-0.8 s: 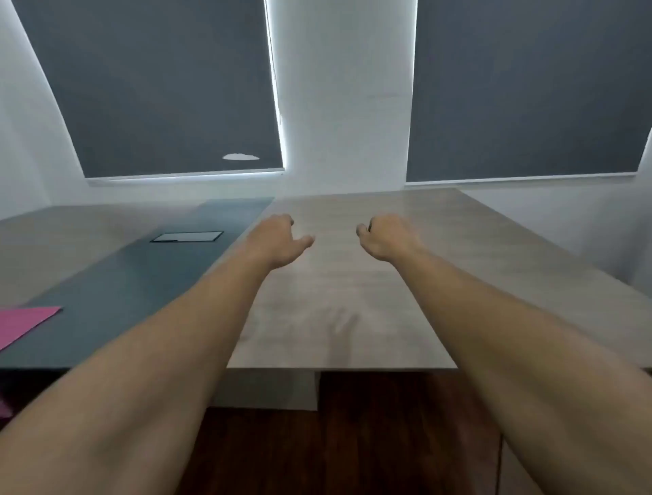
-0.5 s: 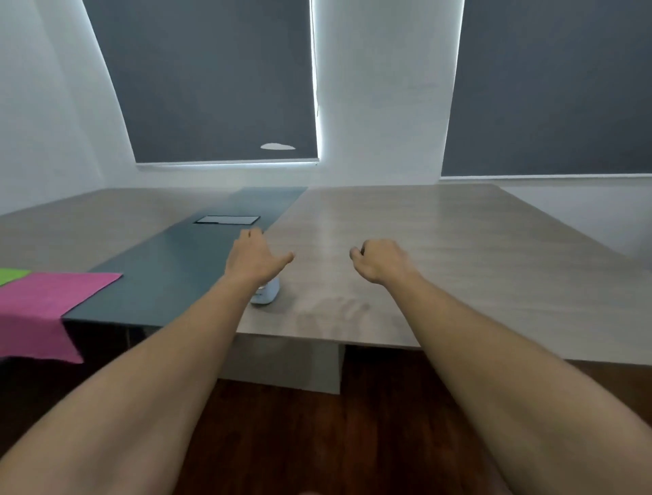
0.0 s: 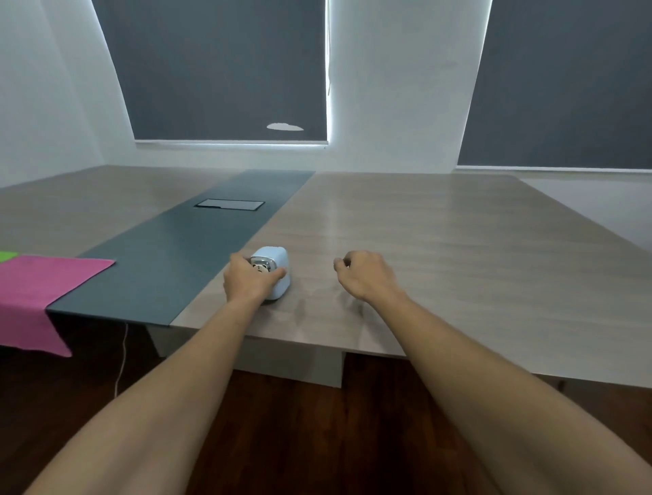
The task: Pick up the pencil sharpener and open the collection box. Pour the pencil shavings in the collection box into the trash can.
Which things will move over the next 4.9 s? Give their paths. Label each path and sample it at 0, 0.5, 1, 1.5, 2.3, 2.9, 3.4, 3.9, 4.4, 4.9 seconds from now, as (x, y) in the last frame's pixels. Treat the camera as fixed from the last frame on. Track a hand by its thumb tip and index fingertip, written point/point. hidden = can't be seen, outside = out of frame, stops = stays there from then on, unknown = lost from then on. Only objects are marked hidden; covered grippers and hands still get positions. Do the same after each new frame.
light blue pencil sharpener: (270, 272) (321, 268) (353, 265) (362, 268) (342, 277) (341, 285) stops
translucent blue shavings collection box: hidden hidden hidden (402, 278) (404, 285) (549, 299) outside outside outside outside
left hand: (286, 269)/(253, 264) (315, 252)/(315, 260) (345, 253)/(345, 258) (357, 260)/(353, 258) (348, 283)/(323, 261) (489, 245)/(453, 240) outside outside outside outside
right hand: (340, 259)/(348, 275) (336, 256)/(338, 289) (369, 263)/(365, 279) (414, 269)/(408, 275) (416, 292)/(410, 278) (571, 308)/(558, 288) outside outside outside outside

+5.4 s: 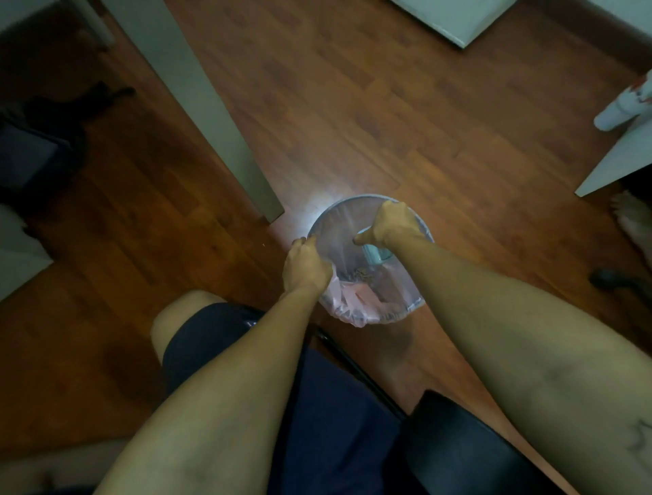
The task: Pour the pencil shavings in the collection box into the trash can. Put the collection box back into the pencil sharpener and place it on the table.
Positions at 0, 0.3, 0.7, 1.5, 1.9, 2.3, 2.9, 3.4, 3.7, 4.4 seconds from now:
translucent blue shavings collection box: (374, 249) (370, 228) (302, 135) hidden hidden hidden hidden hidden hidden hidden
left hand: (325, 260)/(318, 240) (306, 218)/(295, 198) (193, 110)/(179, 91) unknown
right hand: (352, 241)/(381, 229) (341, 210)/(378, 207) (243, 87)/(315, 108) unknown

